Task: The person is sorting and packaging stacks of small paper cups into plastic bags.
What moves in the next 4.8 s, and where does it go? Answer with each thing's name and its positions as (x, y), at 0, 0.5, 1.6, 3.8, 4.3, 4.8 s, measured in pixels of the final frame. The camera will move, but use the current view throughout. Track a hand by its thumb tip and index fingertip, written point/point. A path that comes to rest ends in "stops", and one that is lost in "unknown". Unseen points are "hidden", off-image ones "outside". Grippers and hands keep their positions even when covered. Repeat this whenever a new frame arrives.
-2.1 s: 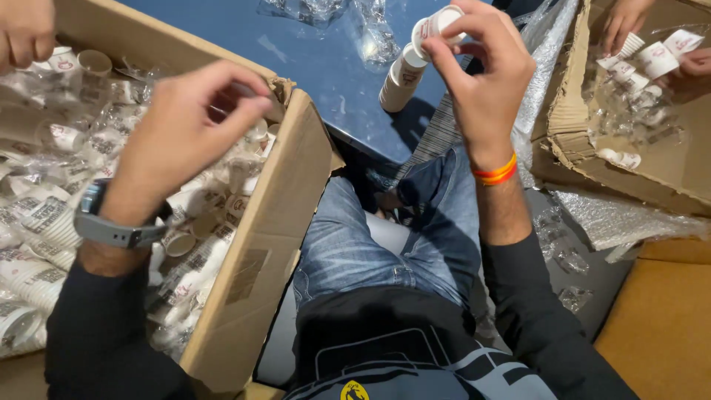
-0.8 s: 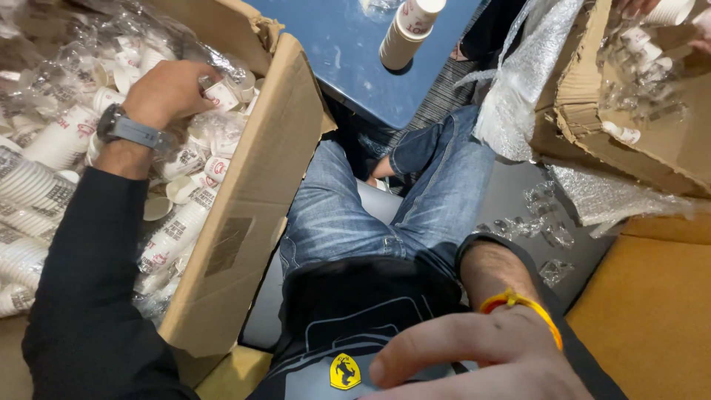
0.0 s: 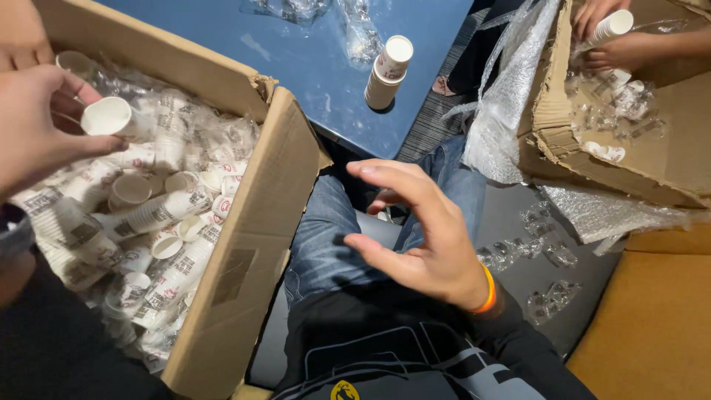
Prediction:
small white paper cup: (112, 119) (335, 174) (390, 37) (395, 42) (403, 45) (402, 45)
left hand: (119, 146)/(96, 107) (323, 200)/(333, 154) (403, 65)/(391, 34) (134, 164)/(91, 133) unknown
right hand: (351, 241)/(367, 167) (345, 206)/(358, 173) (383, 65)/(424, 23) (363, 90)/(395, 57) stops

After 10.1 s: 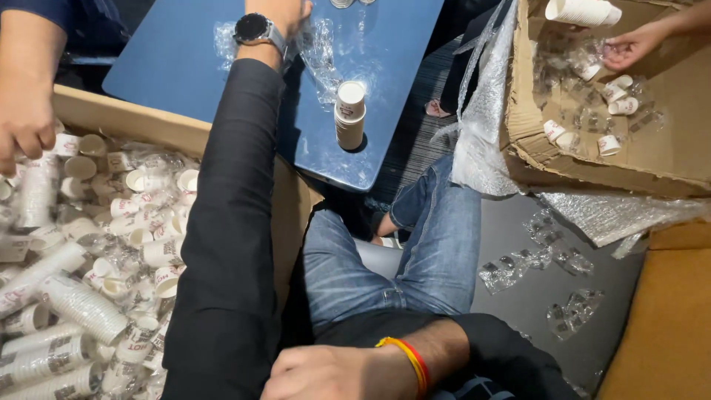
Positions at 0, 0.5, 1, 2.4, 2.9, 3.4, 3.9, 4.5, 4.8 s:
clear plastic sleeve bag: (319, 61) (319, 61) hidden (422, 219) (422, 221) (427, 215) (443, 243) (450, 291) (424, 278)
right hand: outside (282, 389)/(285, 372) (386, 265)/(387, 255) (431, 216)/(436, 202) (433, 219)/(435, 209) (441, 210)/(448, 201) (468, 246)/(487, 227) (519, 388)/(563, 357) outside

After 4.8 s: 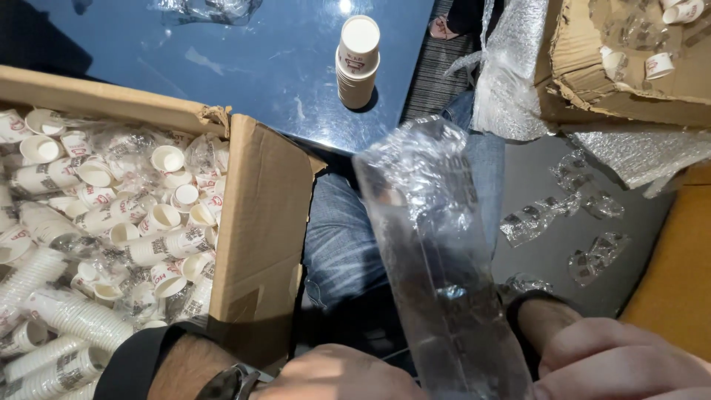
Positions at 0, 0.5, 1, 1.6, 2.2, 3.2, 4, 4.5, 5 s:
stack of paper cups: (357, 68) (357, 68) (357, 68) (357, 68) (357, 68) (350, 62) (415, 58) (358, 98) (382, 112)
small white paper cup: (359, 42) (359, 42) (359, 42) hidden hidden (351, 45) (448, 12) (358, 82) (362, 84)
clear plastic sleeve bag: (439, 250) (417, 203) (403, 179) (398, 186) (383, 195) (357, 132) (337, 123) (320, 99) (325, 110)
left hand: outside/(460, 394) (413, 173)/(414, 171) (390, 142)/(382, 116) (389, 148)/(384, 119) (394, 147)/(384, 120) (398, 177)/(383, 104) (372, 143)/(346, 97) (363, 115)/(324, 55) (367, 124)/(351, 68)
right hand: (588, 394)/(589, 390) (456, 80)/(478, 51) (414, 154)/(451, 96) (425, 176)/(425, 155) (403, 217)/(387, 199) (347, 108)/(365, 46) (385, 111)/(392, 55) (350, 144)/(354, 97) (389, 155)/(384, 95)

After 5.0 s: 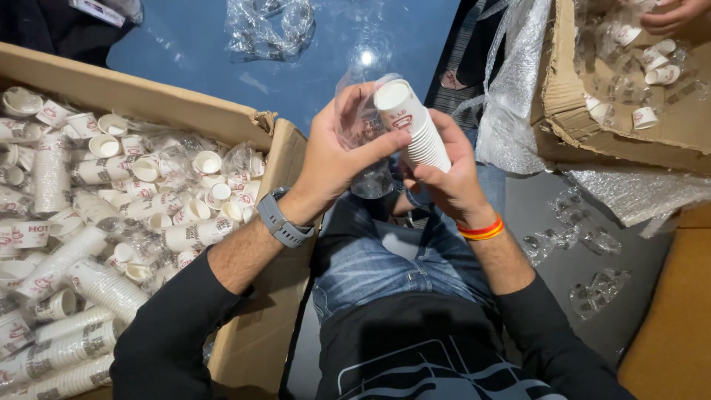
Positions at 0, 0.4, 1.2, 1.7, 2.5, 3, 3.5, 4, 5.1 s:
stack of paper cups: (414, 129) (501, 145) (443, 188) (407, 160) (410, 179) (396, 196) (403, 184) (420, 152) (390, 184)
small white paper cup: (398, 106) (463, 135) hidden hidden hidden hidden hidden hidden hidden
clear plastic sleeve bag: (364, 124) (403, 163) (421, 212) (391, 217) (408, 193) (399, 213) (406, 193) (420, 150) (391, 186)
left hand: (401, 139)/(390, 92) (421, 196)/(415, 144) (429, 226)/(435, 180) (428, 203)/(437, 153) (413, 235)/(438, 125) (419, 221)/(431, 164) (392, 150)/(422, 138) (369, 107)/(400, 78) (397, 139)/(395, 133)
right hand: (415, 170)/(414, 119) (520, 179)/(520, 124) (453, 220)/(435, 160) (428, 155)/(429, 140) (443, 187)/(450, 172) (418, 192)/(426, 179) (418, 158)/(430, 147) (397, 183)/(441, 124) (389, 189)/(401, 156)

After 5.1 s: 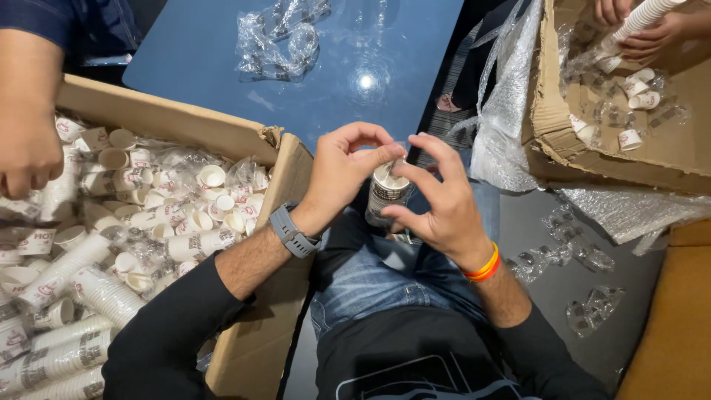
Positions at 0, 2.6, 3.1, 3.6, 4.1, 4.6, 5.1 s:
small white paper cup: hidden hidden hidden hidden hidden (206, 164) (298, 180)
left hand: (395, 148)/(394, 143) (384, 173)/(384, 152) (216, 208)/(203, 195) (239, 198)/(236, 173) (220, 213)/(215, 207) (203, 162)/(198, 133) (294, 182)/(299, 168)

